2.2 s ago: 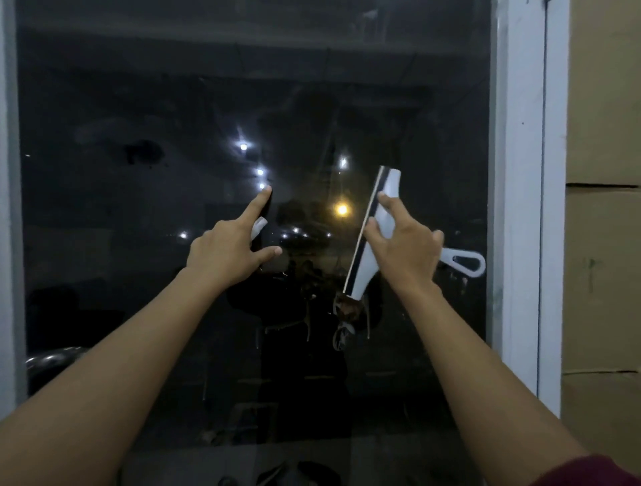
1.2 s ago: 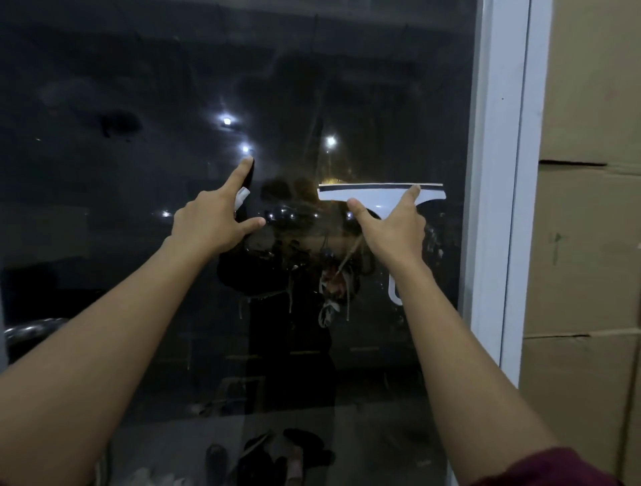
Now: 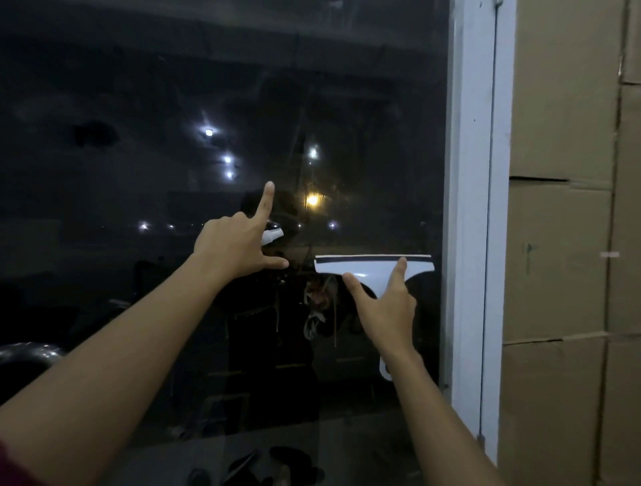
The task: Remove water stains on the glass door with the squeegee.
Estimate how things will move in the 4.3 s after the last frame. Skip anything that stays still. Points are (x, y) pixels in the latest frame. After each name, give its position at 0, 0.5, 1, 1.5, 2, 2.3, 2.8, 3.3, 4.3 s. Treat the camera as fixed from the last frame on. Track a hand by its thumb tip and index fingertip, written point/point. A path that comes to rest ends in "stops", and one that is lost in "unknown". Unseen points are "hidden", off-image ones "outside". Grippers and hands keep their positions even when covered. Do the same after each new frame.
white squeegee: (376, 273) (386, 237) (374, 318) (375, 252) (367, 326) (355, 317) (202, 322) (149, 315) (175, 241)
small spray bottle: (268, 238) (267, 238) (270, 237) (269, 236) (269, 236) (258, 236) (109, 272) (88, 284) (92, 283)
left hand: (288, 262)/(269, 179) (288, 260)/(267, 177) (289, 259)/(268, 179) (288, 258)/(267, 179) (289, 257)/(267, 179) (278, 251)/(261, 183) (141, 285)/(110, 213) (119, 303)/(89, 229) (120, 302)/(92, 228)
right hand: (347, 276)/(404, 256) (359, 231)/(410, 216) (347, 324)/(397, 301) (345, 245)/(382, 236) (340, 327)/(387, 306) (329, 317)/(387, 283) (191, 333)/(223, 274) (142, 321)/(167, 268) (169, 230)/(182, 189)

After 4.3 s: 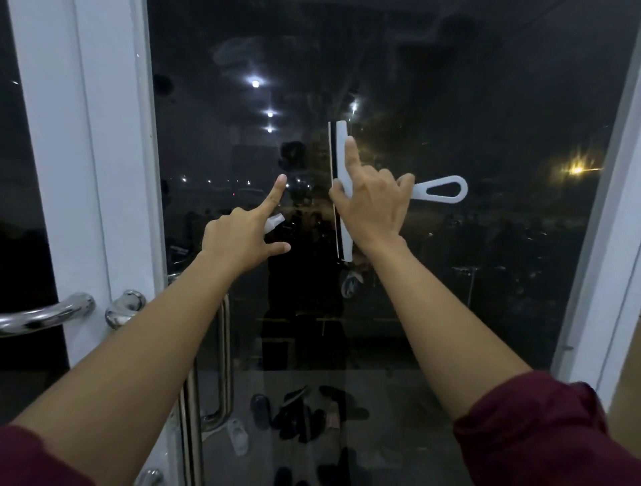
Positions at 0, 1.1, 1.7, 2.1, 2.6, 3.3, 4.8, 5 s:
white squeegee: (346, 188) (394, 195) (335, 287) (308, 285) (392, 299) (378, 275) (441, 251) (466, 259)
small spray bottle: (272, 223) (271, 224) (269, 243) (261, 267) (263, 268) (262, 266) (381, 258) (388, 256)
left hand: (289, 242)/(277, 172) (288, 241)/(277, 173) (282, 256)/(270, 198) (275, 279)/(262, 222) (276, 278)/(263, 222) (276, 278)/(262, 221) (388, 262)/(390, 212) (395, 261)/(395, 212)
right hand: (343, 178)/(357, 138) (390, 178)/(411, 146) (331, 276)/(349, 248) (304, 274)/(319, 249) (392, 286)/(409, 264) (377, 265)/(394, 240) (440, 241)/(460, 214) (465, 249)/(492, 223)

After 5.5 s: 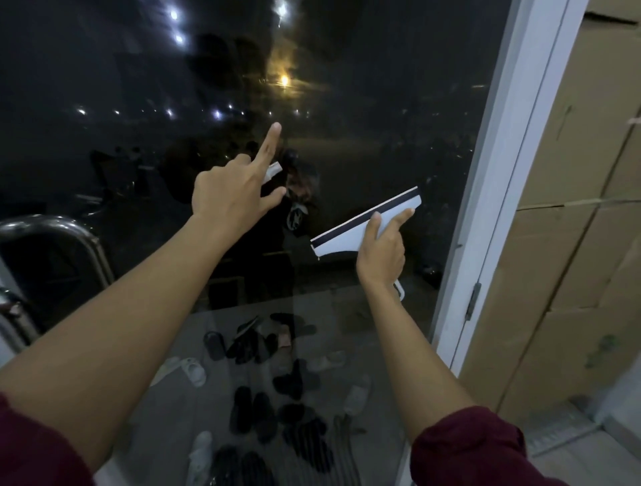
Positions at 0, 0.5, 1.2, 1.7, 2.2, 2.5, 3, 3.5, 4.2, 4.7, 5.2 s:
white squeegee: (369, 226) (373, 229) (376, 348) (396, 218) (430, 125) (428, 160) (427, 200) (416, 192) (405, 97) (367, 54) (358, 201)
small spray bottle: (271, 172) (272, 171) (273, 173) (277, 172) (322, 153) (317, 158) (317, 158) (317, 158) (299, 160) (235, 126) (240, 131)
left hand: (284, 184)/(270, 118) (284, 186)/(268, 121) (283, 187)/(267, 123) (286, 180)/(271, 119) (331, 165)/(321, 103) (328, 171)/(319, 109) (329, 172)/(321, 106) (328, 171)/(321, 107) (302, 168)/(315, 106) (243, 134)/(235, 62) (240, 138)/(234, 65)
right hand: (379, 215)/(415, 210) (367, 225)/(413, 208) (355, 341)/(401, 333) (368, 227)/(441, 197) (414, 121)/(445, 102) (413, 165)/(443, 145) (413, 201)/(441, 183) (401, 198)/(434, 175) (388, 94)/(427, 76) (342, 57)/(391, 28) (336, 214)/(373, 187)

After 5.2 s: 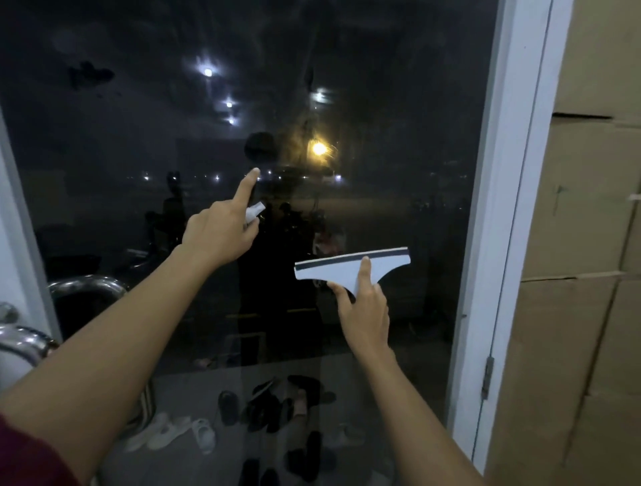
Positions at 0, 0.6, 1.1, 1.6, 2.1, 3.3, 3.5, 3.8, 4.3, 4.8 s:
white squeegee: (354, 271) (338, 271) (267, 269) (249, 351) (231, 367) (404, 330) (417, 307) (421, 283) (401, 377) (404, 426)
small spray bottle: (252, 213) (241, 222) (161, 283) (151, 329) (156, 329) (321, 326) stops
left hand: (253, 218)/(251, 166) (246, 225)/(238, 175) (176, 283)/(145, 243) (168, 326)/(135, 285) (165, 331)/(137, 287) (320, 335)/(317, 292) stops
right hand: (333, 282)/(368, 258) (316, 275)/(356, 252) (239, 275)/(287, 252) (222, 363)/(267, 334) (217, 388)/(240, 332) (394, 344)/(407, 300) (405, 314)/(442, 291) (409, 290)/(446, 275) (385, 385)/(422, 367) (395, 425)/(424, 414)

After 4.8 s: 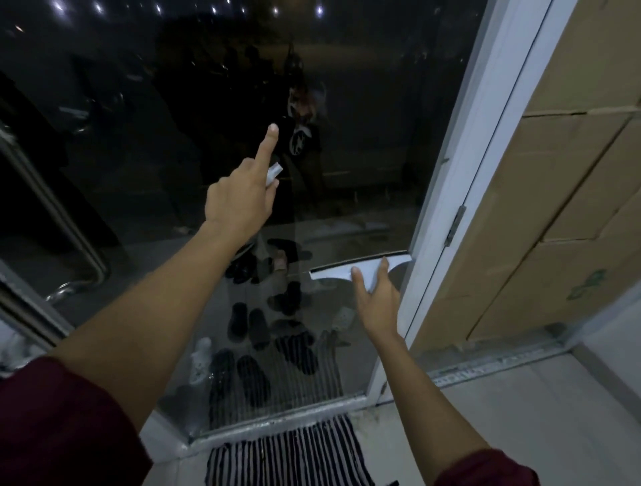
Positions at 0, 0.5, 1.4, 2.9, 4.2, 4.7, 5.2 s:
white squeegee: (365, 271) (273, 161) (234, 323) outside outside outside outside
small spray bottle: (272, 174) (133, 168) (64, 191) outside outside outside outside
left hand: (275, 181)/(266, 123) (145, 172)/(106, 117) (87, 196)/(20, 133) outside outside outside outside
right hand: (356, 269)/(386, 259) (252, 172)/(310, 145) (215, 315)/(244, 307) outside outside outside outside

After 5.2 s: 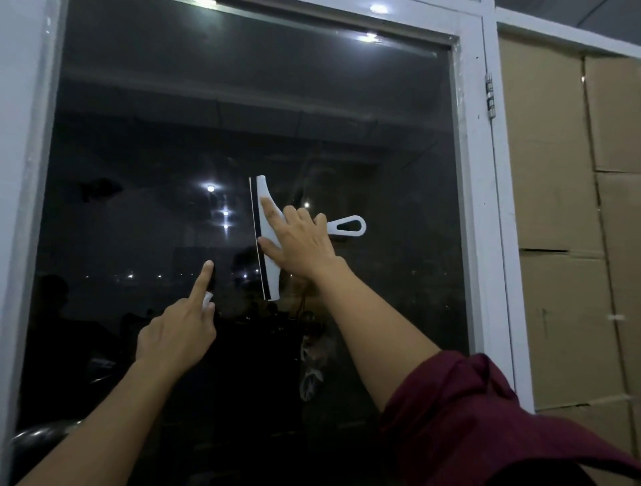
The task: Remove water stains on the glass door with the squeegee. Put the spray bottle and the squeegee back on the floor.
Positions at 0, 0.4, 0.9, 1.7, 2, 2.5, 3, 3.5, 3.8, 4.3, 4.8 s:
white squeegee: (270, 236) (362, 240) (383, 208) (369, 350) (351, 247) (346, 322) outside outside outside outside outside
small spray bottle: (207, 301) (210, 301) (210, 301) (210, 302) (209, 304) (211, 305) outside outside outside outside outside
left hand: (209, 296)/(196, 254) (209, 298)/(196, 255) (208, 299)/(197, 257) (208, 299)/(200, 259) (208, 301)/(198, 261) (211, 302)/(200, 264) outside/(221, 453) outside outside outside outside
right hand: (265, 235)/(271, 194) (355, 238)/(371, 204) (368, 202)/(409, 195) (354, 351)/(389, 332) (337, 246)/(368, 232) (331, 331)/(366, 308) outside outside outside outside outside

